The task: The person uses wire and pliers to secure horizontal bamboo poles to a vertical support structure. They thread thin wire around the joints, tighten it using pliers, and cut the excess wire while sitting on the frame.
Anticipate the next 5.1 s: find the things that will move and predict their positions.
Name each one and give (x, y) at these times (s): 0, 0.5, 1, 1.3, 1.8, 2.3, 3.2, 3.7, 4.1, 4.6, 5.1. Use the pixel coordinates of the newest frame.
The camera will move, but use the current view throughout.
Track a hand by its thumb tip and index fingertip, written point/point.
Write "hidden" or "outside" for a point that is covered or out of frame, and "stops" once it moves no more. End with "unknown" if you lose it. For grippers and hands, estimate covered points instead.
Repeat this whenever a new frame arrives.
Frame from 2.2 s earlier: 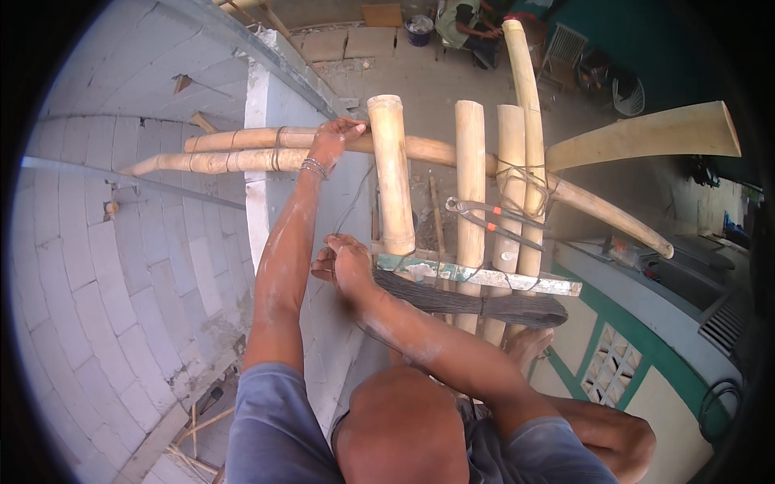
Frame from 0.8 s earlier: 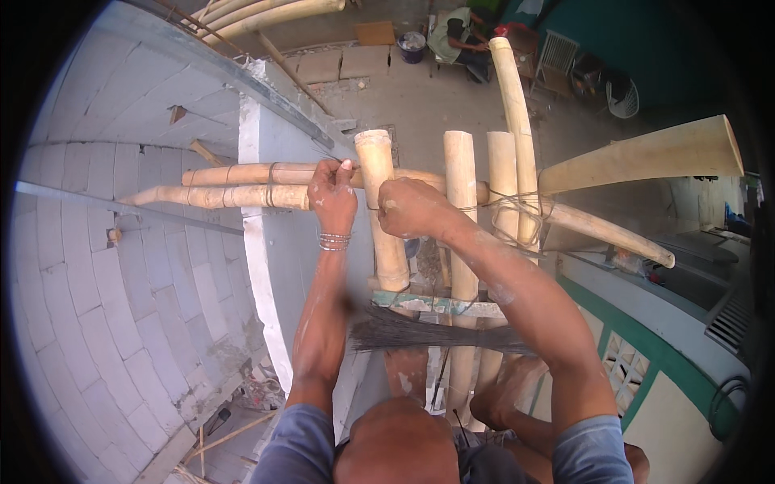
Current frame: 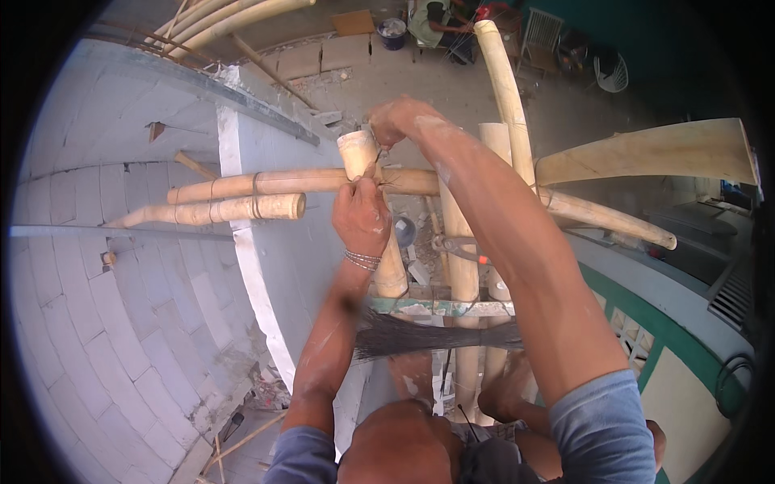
pliers with orange-banded handles: (475, 255) (475, 255) (475, 255) (486, 255) (521, 241) (523, 233) stops
thin strand of tie wire: (377, 162) (374, 168) (369, 167) (371, 162) (368, 164) (362, 168) (354, 176) (359, 175) (359, 168) (361, 176) (366, 174)
left hand: (376, 187)/(374, 169) (377, 192)/(377, 170) (368, 190)/(366, 166) (368, 186)/(367, 163) (367, 184)/(368, 172) (363, 187)/(362, 165) (359, 193)/(362, 171) (362, 189)/(363, 173) (351, 175)/(345, 169) (363, 186)/(354, 171) (362, 177)/(359, 170)
right hand: (388, 141)/(383, 137) (391, 161)/(386, 153) (425, 275)/(433, 239) (462, 266)/(463, 231) (488, 246)/(506, 211) (400, 257)/(406, 229) (359, 181)/(369, 167) (364, 207)/(365, 204) (380, 205)/(383, 202) (360, 183)/(370, 196) (385, 181)/(380, 161)

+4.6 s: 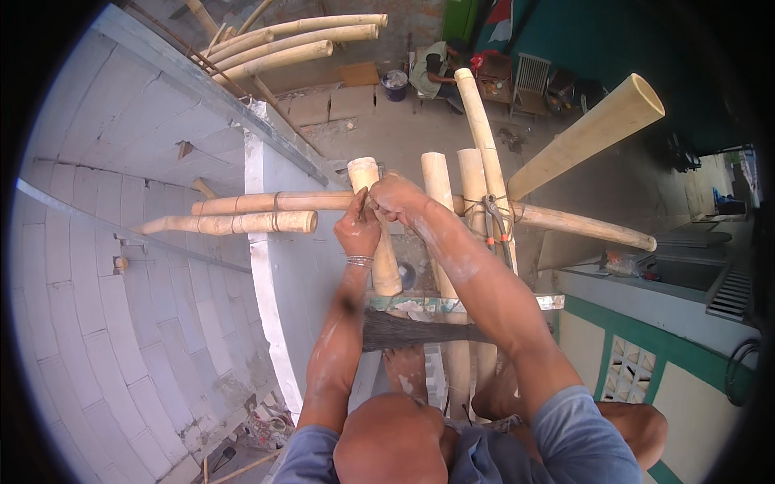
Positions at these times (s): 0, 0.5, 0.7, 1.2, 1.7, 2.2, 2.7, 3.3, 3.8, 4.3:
pliers with orange-banded handles: (496, 232) (496, 232) (496, 232) (496, 232) (496, 232) (496, 232) (496, 232) (503, 236) (505, 218) (477, 191)
left hand: (370, 204)/(364, 192) (370, 196)/(368, 191) (368, 197)/(365, 192) (362, 189)/(362, 188) (350, 179)/(353, 181) (392, 185)/(392, 181) (349, 207)/(362, 171) (365, 190)/(362, 187) (376, 194)/(368, 182) (377, 194)/(373, 192)
right hand: (369, 196)/(376, 207) (388, 192)/(384, 178) (388, 202)/(380, 185) (390, 198)/(389, 194) (388, 203)/(397, 203) (354, 222)/(356, 221) (442, 235)/(459, 215) (495, 262)/(517, 242) (503, 249)/(521, 222) (494, 214)/(507, 215)

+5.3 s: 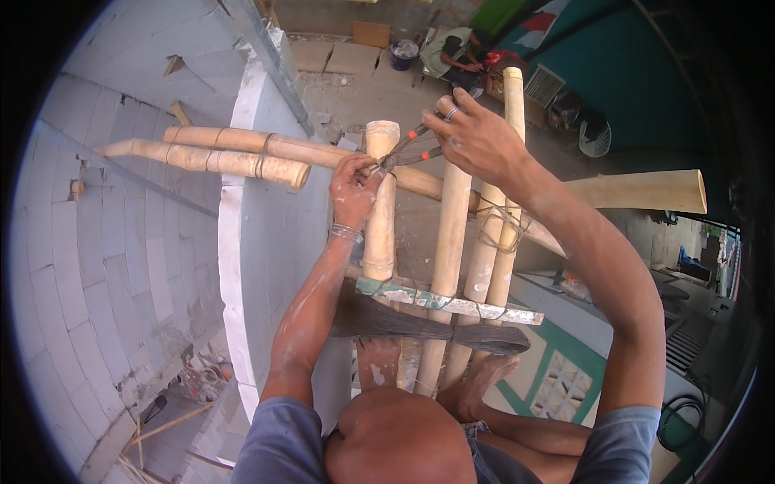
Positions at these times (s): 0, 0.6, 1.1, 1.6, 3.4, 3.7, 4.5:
pliers with orange-banded handles: (420, 144) (428, 177) (409, 149) (428, 164) (436, 161) (418, 153) (431, 160)
left hand: (382, 173)/(374, 159) (395, 180)/(376, 160) (397, 175)/(367, 151) (400, 177)/(369, 146) (397, 171)/(373, 143) stops
right hand: (449, 144)/(454, 138) (460, 194)/(461, 187) (443, 146)/(442, 122) (470, 181)/(468, 157) (465, 187)/(475, 174) (465, 151)/(435, 131) (467, 163)/(472, 156)

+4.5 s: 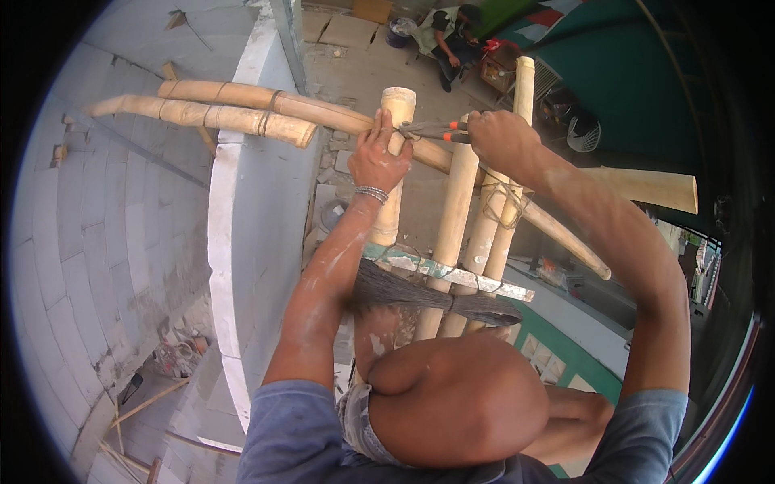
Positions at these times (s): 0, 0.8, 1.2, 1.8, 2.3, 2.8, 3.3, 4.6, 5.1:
pliers with orange-banded handles: (449, 131) (493, 182) (493, 227) (544, 300) (525, 295) (524, 272) (468, 222) (581, 450) outside
bundle of dark tie wire: (436, 299) (436, 299) (436, 299) (436, 299) (421, 290) (363, 255) (316, 222) hidden (745, 240)
left hand: (407, 142)/(387, 110) (418, 162)/(403, 114) (461, 197)/(452, 210) (418, 271)/(408, 203) (400, 296)/(410, 283) (330, 294)/(322, 277) (337, 261)/(325, 264) unknown
right hand: (479, 139)/(483, 133) (487, 195)/(498, 224) (497, 236)/(481, 258) (546, 316)/(540, 309) (525, 315)/(529, 303) (519, 286)/(531, 278) (479, 225)/(487, 219) (578, 463)/(576, 457) outside

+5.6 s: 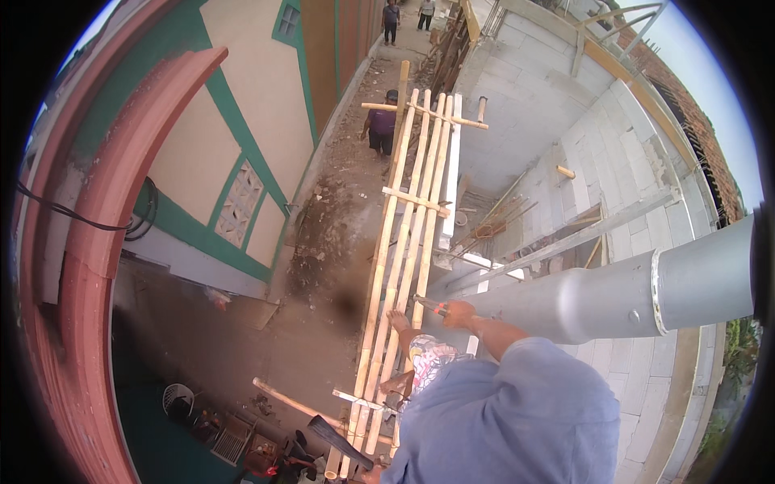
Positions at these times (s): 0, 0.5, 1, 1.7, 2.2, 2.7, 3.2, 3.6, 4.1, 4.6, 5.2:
pliers with orange-banded handles: (438, 307) (466, 221) (483, 199) (490, 171) (488, 123) (477, 110) (449, 117) (433, 133) (436, 138) (464, 131) (431, 124)
bundle of dark tie wire: (345, 446) (332, 366) (338, 294) (337, 179) (379, 131) (404, 98) (414, 95) (427, 112) (420, 123) (425, 136) (428, 123)
left hand: (365, 448)/(364, 452) (350, 371)/(344, 378) (344, 309)/(333, 316) (348, 196)/(333, 201) (388, 140)/(379, 147) (404, 98)/(393, 100) (413, 94)/(407, 93) (421, 114)/(418, 112) (415, 126)/(413, 124) (420, 140)/(419, 135) (428, 127)/(425, 122)
right hand: (447, 321)/(450, 317) (453, 225)/(457, 231) (476, 199)/(481, 209) (481, 170)/(486, 179) (484, 122)/(491, 130) (474, 110)/(480, 115) (451, 118)/(452, 121) (438, 135)/(438, 133) (443, 142)/(440, 135) (461, 133)/(465, 129) (435, 128)/(435, 121)

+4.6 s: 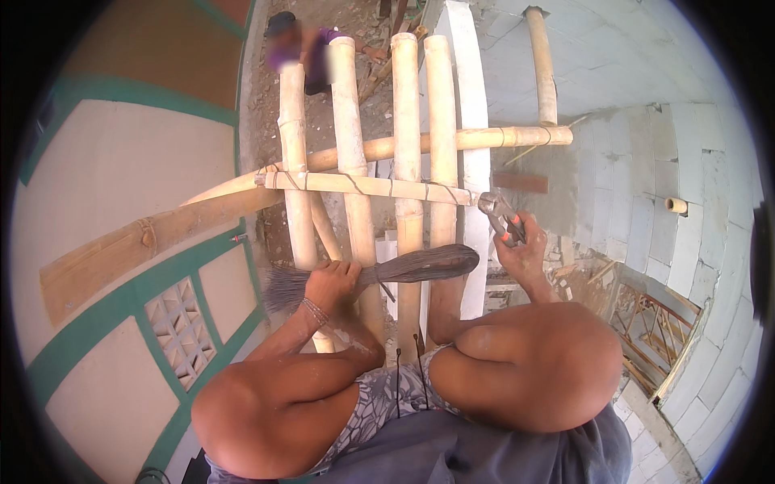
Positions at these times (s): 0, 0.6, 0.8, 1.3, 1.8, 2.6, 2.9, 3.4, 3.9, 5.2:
pliers with orange-banded handles: (505, 225) (380, 248) (380, 240) (528, 200) (484, 226) (478, 266) (471, 278) (488, 266) hidden (475, 280)
bent metal wire loop: hidden hidden hidden (503, 211) (476, 243) (480, 238) stops
left hand: (359, 286)/(352, 268) (368, 270)/(353, 231) (371, 267)/(363, 225) (356, 284)/(353, 250) (348, 285)/(347, 251) (348, 283)/(349, 249) (347, 284)/(348, 250) (349, 289)/(347, 254) (361, 285)/(352, 251) (358, 285)/(342, 264)
right hand: (496, 236)/(509, 219) (398, 259)/(389, 229) (396, 254)/(393, 222) (511, 207)/(511, 210) (476, 236)/(485, 238) (467, 269)/(486, 274) (460, 282)/(483, 283) (475, 266)/(493, 252) (471, 255)/(473, 255) (471, 242)/(474, 239)

